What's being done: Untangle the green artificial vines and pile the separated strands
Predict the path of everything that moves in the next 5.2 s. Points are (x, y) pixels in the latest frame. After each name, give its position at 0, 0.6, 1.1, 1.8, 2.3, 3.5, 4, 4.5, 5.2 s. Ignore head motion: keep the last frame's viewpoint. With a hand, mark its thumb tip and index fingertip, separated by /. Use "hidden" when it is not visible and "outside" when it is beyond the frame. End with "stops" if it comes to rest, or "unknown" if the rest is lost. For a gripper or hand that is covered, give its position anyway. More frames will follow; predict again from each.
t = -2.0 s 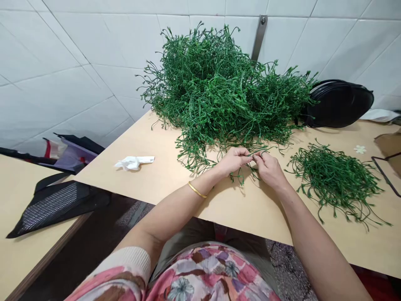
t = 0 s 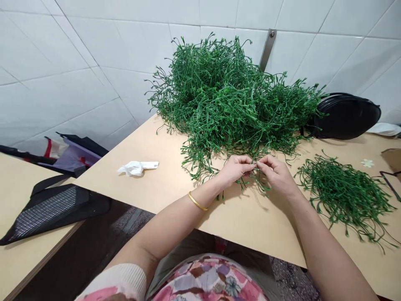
small tangled bunch of green vines: (252, 176) (250, 176) (251, 176) (253, 173) (251, 174) (250, 179) (248, 179) (242, 175) (237, 174)
green vine strand: hidden hidden hidden hidden hidden hidden (261, 170) (277, 181) (303, 171)
left hand: (262, 166)/(252, 169) (258, 164)/(248, 166) (261, 165)/(250, 168) (254, 167)/(253, 163) (255, 170)/(252, 167) (250, 175)/(250, 176) (249, 174)/(250, 177) (244, 167)/(244, 169) (243, 157)/(237, 161)
right hand: (258, 163)/(260, 168) (258, 169)/(258, 172) (258, 166)/(255, 172) (257, 163)/(257, 167) (255, 165)/(256, 172) (254, 173)/(254, 176) (255, 177)/(260, 186) (264, 191)/(263, 200) (302, 168)/(298, 169)

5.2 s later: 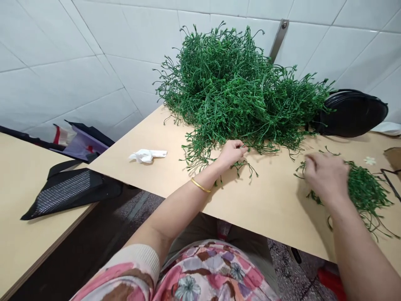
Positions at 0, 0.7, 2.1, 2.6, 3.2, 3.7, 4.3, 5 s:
small tangled bunch of green vines: (242, 165) (245, 164) (256, 172) (258, 168) (257, 168) (256, 170) (255, 174) (252, 175)
left hand: (248, 148)/(243, 152) (253, 160)/(249, 165) (260, 162)/(254, 165) (257, 156)/(253, 161) (259, 160)/(253, 163) (261, 158)/(256, 162) (254, 167)/(251, 168) (249, 165)/(249, 170)
right hand: (305, 161)/(300, 162) (319, 162)/(320, 162) (288, 147)/(283, 150) (293, 154)/(288, 155) (275, 161)/(270, 153) (263, 162)/(256, 161) (260, 165)/(253, 164) (257, 165)/(255, 172)

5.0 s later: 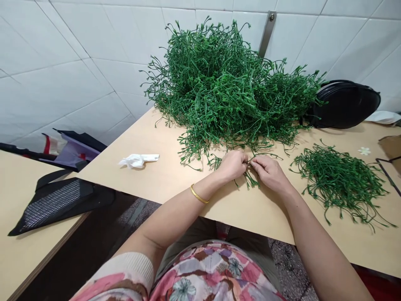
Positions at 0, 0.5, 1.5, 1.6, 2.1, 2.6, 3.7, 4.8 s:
small tangled bunch of green vines: (247, 174) (246, 169) (244, 166) (245, 164) (245, 165) (248, 167) (248, 170) (251, 164)
left hand: (244, 164)/(245, 169) (243, 158)/(241, 162) (246, 161)/(245, 157) (246, 159)/(244, 155) (246, 158)/(246, 155) (249, 160)/(248, 159) (253, 160)/(247, 158) (252, 155)/(248, 158)
right hand: (252, 163)/(250, 171) (269, 168)/(268, 180) (252, 161)/(243, 159) (254, 158)/(245, 157) (257, 162)/(250, 156) (254, 159)/(251, 164) (252, 165)/(249, 168) (260, 152)/(259, 158)

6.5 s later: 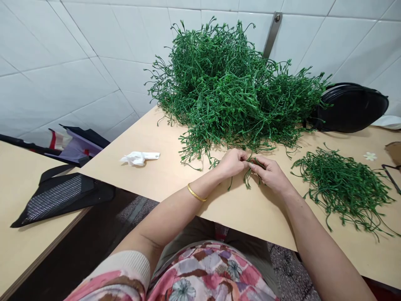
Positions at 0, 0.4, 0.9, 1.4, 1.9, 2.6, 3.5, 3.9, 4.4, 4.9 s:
small tangled bunch of green vines: (248, 171) (249, 170) (247, 174) (243, 168) (242, 172) (231, 170) (240, 176) (236, 177) stops
left hand: (248, 164)/(245, 167) (257, 163)/(248, 164) (255, 162)/(250, 165) (250, 155)/(245, 158) (255, 157)/(246, 160) (246, 149)/(240, 154) (257, 159)/(250, 164) (253, 159)/(250, 163) (249, 139)/(253, 161) (252, 141)/(257, 154)
right hand: (248, 164)/(252, 168) (254, 155)/(257, 162) (260, 165)/(260, 170) (280, 150)/(281, 158) (246, 164)/(250, 168) (249, 184)/(247, 189) (249, 166)/(249, 173) (249, 190)/(249, 199) (336, 166)/(346, 163) (241, 173)/(240, 176)

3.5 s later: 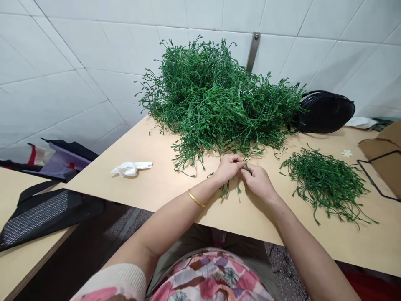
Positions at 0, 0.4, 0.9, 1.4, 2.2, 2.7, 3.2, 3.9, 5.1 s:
small tangled bunch of green vines: (233, 180) (229, 181) (230, 181) (230, 181) (242, 172) (245, 171) (238, 169) (237, 174) (237, 174)
left hand: (247, 162)/(241, 167) (244, 162)/(242, 167) (239, 144)/(244, 164) (242, 146)/(247, 158) (244, 167)/(245, 167) (243, 152)/(242, 161) (239, 163)/(236, 162) (240, 165)/(240, 164) (242, 164)/(240, 167)
right hand: (241, 170)/(241, 176) (242, 192)/(243, 202) (317, 164)/(326, 161) (234, 176)/(233, 179) (248, 163)/(248, 164) (245, 162)/(248, 166) (245, 162)/(244, 162) (242, 167)/(239, 164) (241, 166)/(242, 173)

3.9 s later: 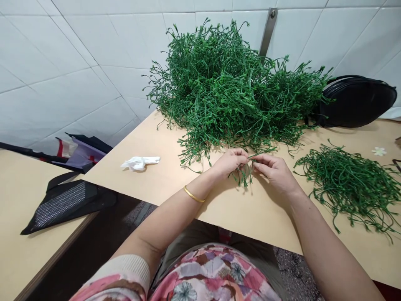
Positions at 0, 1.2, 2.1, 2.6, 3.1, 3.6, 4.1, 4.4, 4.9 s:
small tangled bunch of green vines: (245, 171) (245, 172) (247, 169) (251, 172) (255, 171) (253, 173) (251, 172) stops
right hand: (251, 165)/(248, 161) (250, 164)/(251, 171) (266, 164)/(271, 172) (251, 164)/(253, 159) (255, 162)/(256, 161) (252, 167)/(250, 164) (253, 170)/(248, 169) (253, 172)/(245, 163) (252, 166)/(248, 169)

